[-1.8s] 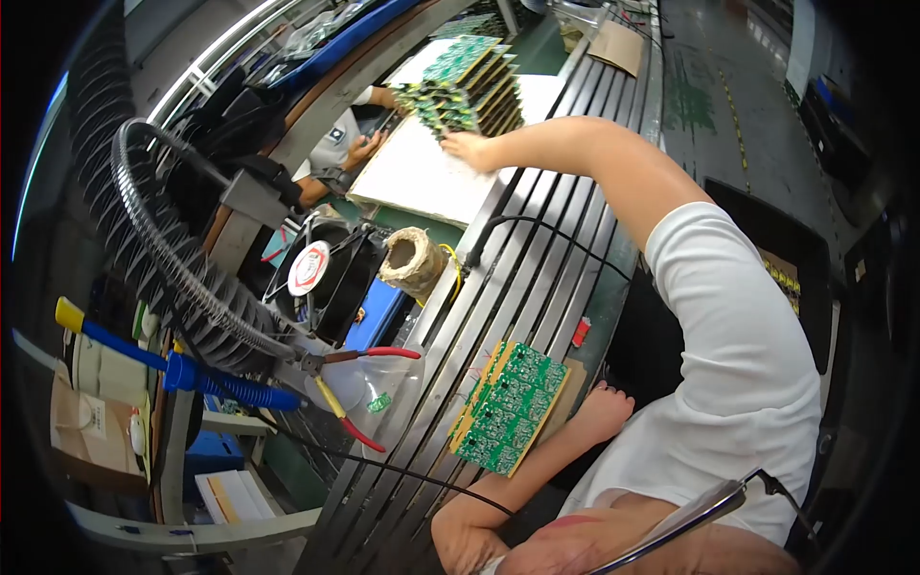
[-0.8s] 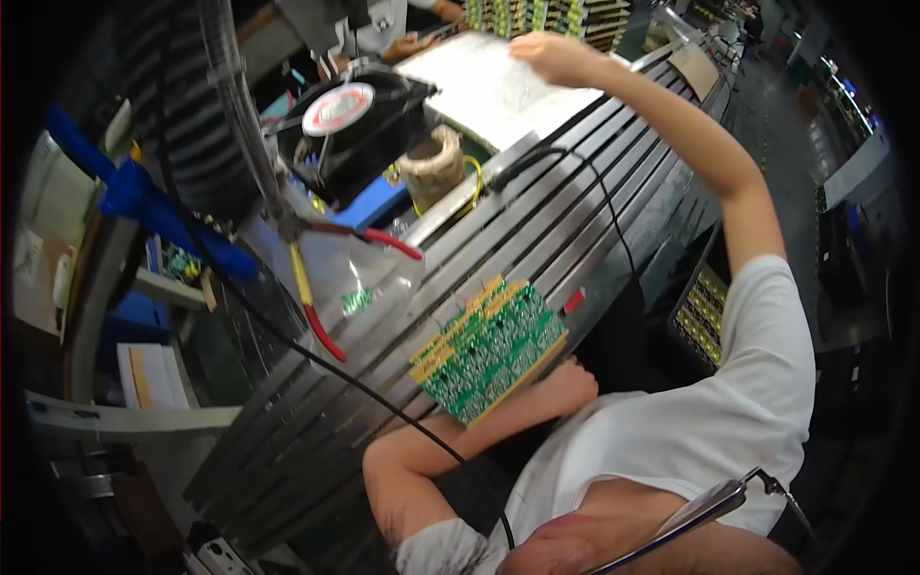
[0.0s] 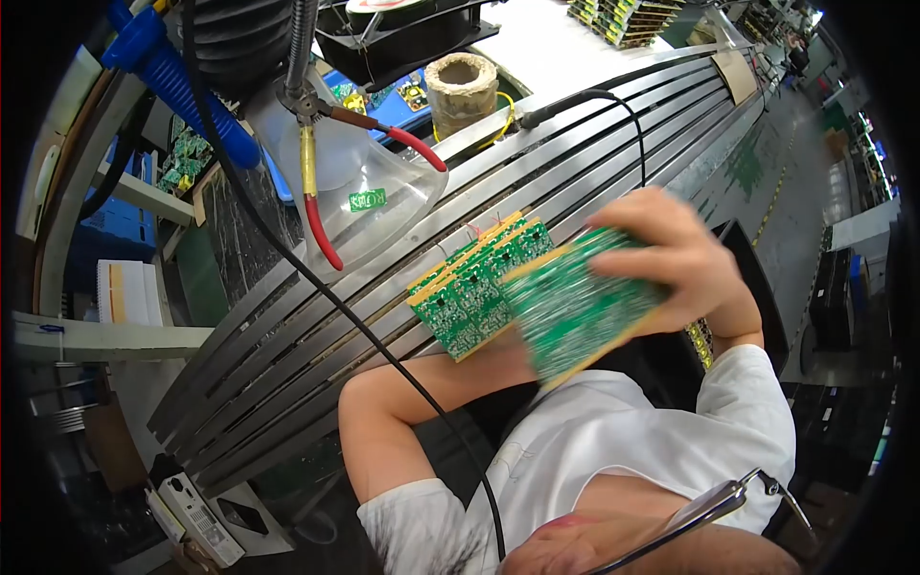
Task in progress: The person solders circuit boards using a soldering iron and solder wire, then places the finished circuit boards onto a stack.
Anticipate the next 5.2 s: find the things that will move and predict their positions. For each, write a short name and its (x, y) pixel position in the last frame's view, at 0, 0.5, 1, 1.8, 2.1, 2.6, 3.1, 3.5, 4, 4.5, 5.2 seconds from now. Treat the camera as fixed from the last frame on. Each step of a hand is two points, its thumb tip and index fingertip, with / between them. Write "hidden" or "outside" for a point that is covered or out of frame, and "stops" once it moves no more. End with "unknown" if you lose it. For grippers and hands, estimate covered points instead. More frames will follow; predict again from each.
green circuit board panel with yellow edges: (585, 302) (563, 34) (522, 41) hidden hidden hidden hidden hidden hidden hidden hidden
black soldering iron: (540, 115) (540, 115) (540, 115) (540, 115) (540, 115) (579, 142) (623, 177) (644, 260) (637, 266) (615, 280) (586, 305)
thin solder wire: hidden hidden hidden hidden hidden (594, 316) (541, 305) (540, 279) (504, 294) (472, 315) (470, 344)
left hand: (576, 357)/(567, 354) (567, 360)/(570, 355) (568, 359)/(569, 354) (572, 358)/(566, 356) (589, 362)/(586, 358) (574, 346)/(585, 334) (525, 327)/(532, 324) (529, 300)/(533, 296) (495, 315)/(495, 315) (462, 339)/(461, 336) (455, 371)/(453, 372)
right hand: (620, 321)/(594, 257) (568, 62)/(576, 27) (523, 64)/(541, 48) (615, 239)/(628, 194) (574, 155)/(576, 126) (539, 107)/(535, 90) (628, 183)/(616, 164) (655, 267)/(642, 247) (647, 275)/(633, 254) (625, 291)/(610, 269) (597, 318)/(580, 297)

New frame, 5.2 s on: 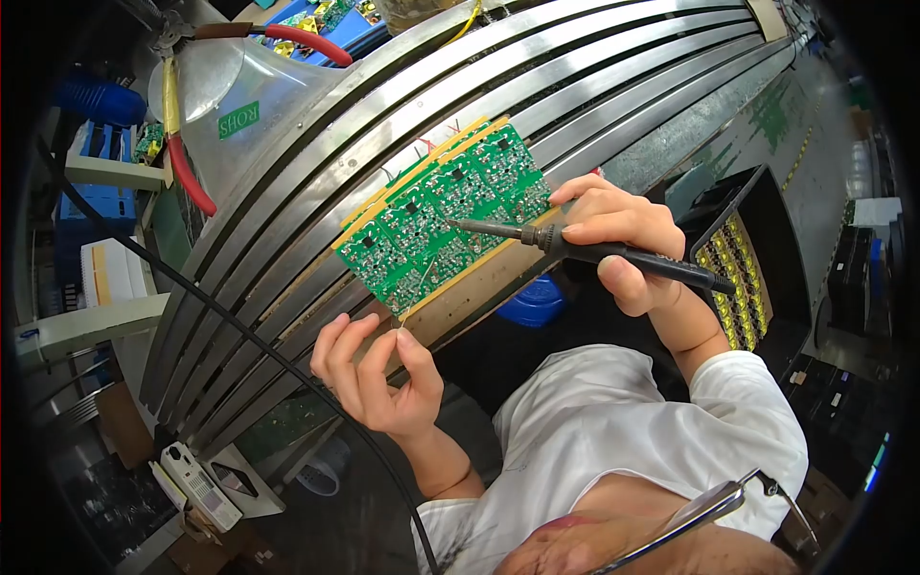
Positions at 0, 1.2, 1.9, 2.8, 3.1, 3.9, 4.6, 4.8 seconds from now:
green circuit board panel with yellow edges: (446, 218) (449, 222) (573, 94) outside outside outside hidden hidden
black soldering iron: (578, 247) (544, 135) (696, 68) outside outside outside (641, 160) (636, 181)
thin solder wire: (417, 298) (351, 314) hidden hidden hidden (496, 230) (476, 198) (459, 203)
left hand: (397, 333)/(393, 335) (348, 337)/(347, 336) (363, 326)/(360, 324) (404, 316)/(406, 317) (477, 308)/(480, 315) (468, 258)/(470, 257) (457, 233)/(459, 230) (449, 235)/(447, 234)
right hand: (592, 268)/(567, 234) (530, 275)/(530, 183) (624, 146)/(677, 70) outside outside outside (651, 174)/(636, 134) (639, 196)/(629, 160)

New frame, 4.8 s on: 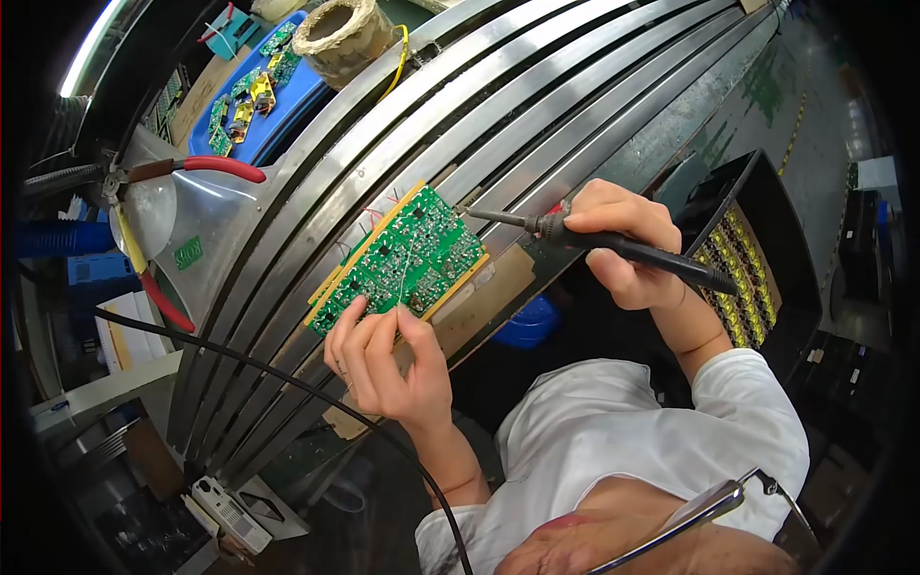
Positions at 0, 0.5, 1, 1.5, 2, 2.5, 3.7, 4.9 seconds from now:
black soldering iron: (582, 236) (588, 254) (581, 275) (541, 301) (538, 275) (505, 290) (488, 352) (487, 352)
thin solder wire: (404, 279) (446, 294) (426, 335) (407, 346) (388, 311) (362, 338) (384, 348) (368, 372)
left hand: (398, 311)/(395, 312) (436, 323)/(436, 327) (414, 353)/(412, 356) (395, 363)/(393, 368) (381, 335)/(377, 338) (361, 359)/(358, 365) (372, 374)/(370, 379) (364, 390)/(362, 392)
right hand: (583, 257)/(567, 219) (596, 277)/(578, 241) (593, 300)/(569, 265) (554, 327)/(528, 290) (547, 300)/(527, 261) (513, 313)/(491, 276) (485, 368)/(467, 342) (484, 370)/(467, 342)

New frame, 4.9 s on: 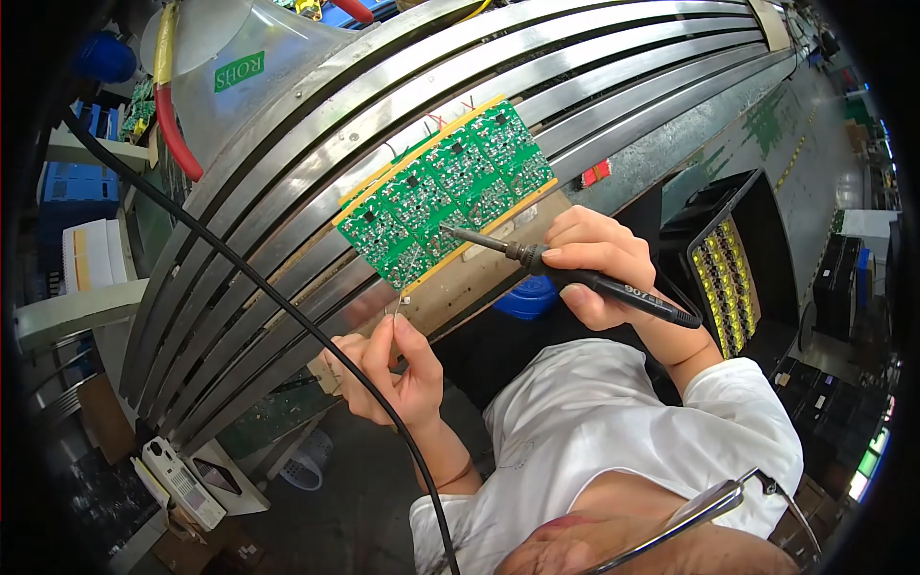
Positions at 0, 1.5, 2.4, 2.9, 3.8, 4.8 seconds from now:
green circuit board panel with yellow edges: (446, 194) (446, 194) (593, 52) outside outside outside
black soldering iron: (563, 269) (618, 92) outside outside outside outside
thin solder wire: (400, 295) (384, 264) (337, 239) (314, 226) hidden hidden
left hand: (390, 317)/(389, 319) (370, 292)/(370, 296) (308, 271)/(313, 270) (312, 258)/(317, 266) (352, 250)/(350, 250) (347, 241)/(345, 245)
right hand: (554, 291)/(544, 255) (600, 154)/(591, 111) (618, 129)/(651, 17) outside outside outside

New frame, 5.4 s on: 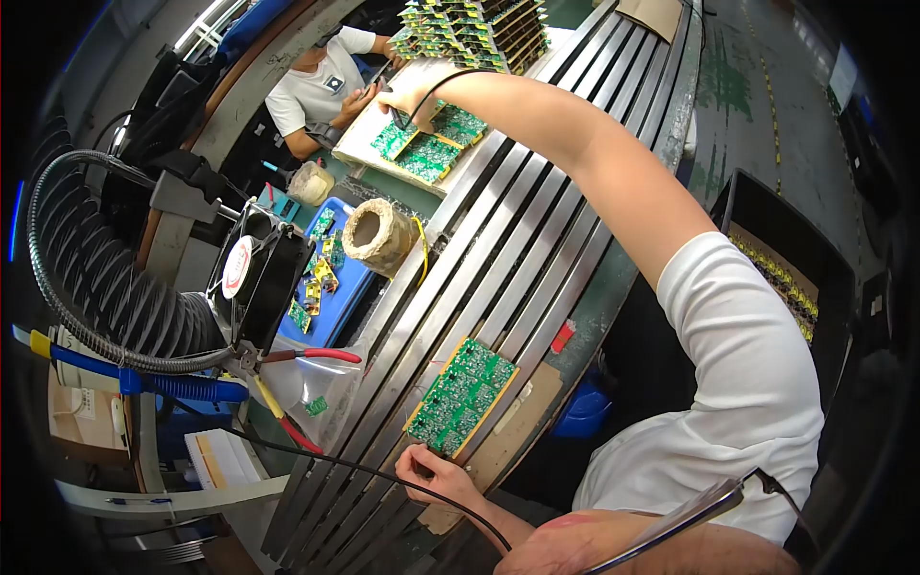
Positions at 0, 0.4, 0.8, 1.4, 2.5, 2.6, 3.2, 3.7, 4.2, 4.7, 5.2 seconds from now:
black soldering iron: (397, 112) (410, 124) (415, 149) (482, 143) (530, 392) (525, 400) (516, 420) (518, 427) (521, 422) (490, 273) (517, 427)
thin solder wire: hidden hidden hidden hidden (444, 437) (440, 443) (454, 454) (458, 451) (449, 454) (450, 451) (455, 450)
left hand: (411, 448)/(413, 449) (413, 449)/(416, 450) (417, 447)/(417, 449) (420, 447)/(420, 448) (440, 458)/(440, 457) (437, 460)/(436, 461) (451, 473)/(449, 473) stops
right hand: (437, 127)/(388, 108) (420, 161)/(399, 118) (424, 187)/(409, 153) (459, 170)/(464, 144) (540, 402)/(519, 386) (533, 413)/(513, 396) (521, 431)/(507, 417) (521, 441)/(507, 424) (529, 436)/(511, 420) (423, 270)/(400, 260) (527, 435)/(509, 424)

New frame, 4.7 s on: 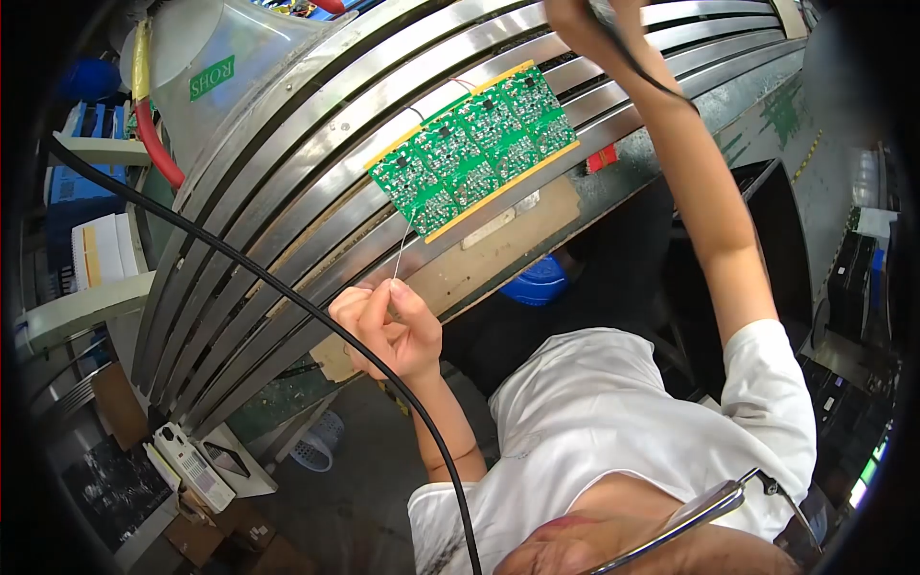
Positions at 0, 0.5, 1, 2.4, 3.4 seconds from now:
green circuit board panel with yellow edges: (473, 151) (473, 151) (473, 151) (430, 174) (420, 181)
black soldering iron: (601, 14) (555, 235) (541, 237) (549, 210) (540, 227)
left hand: (391, 283)/(391, 283) (395, 282)/(396, 282) (399, 276)/(400, 276) (407, 273)/(404, 277) (395, 282)/(393, 283)
right hand: outside (567, 255)/(543, 224) (545, 261)/(523, 230) (572, 236)/(545, 200) (556, 260)/(532, 224)

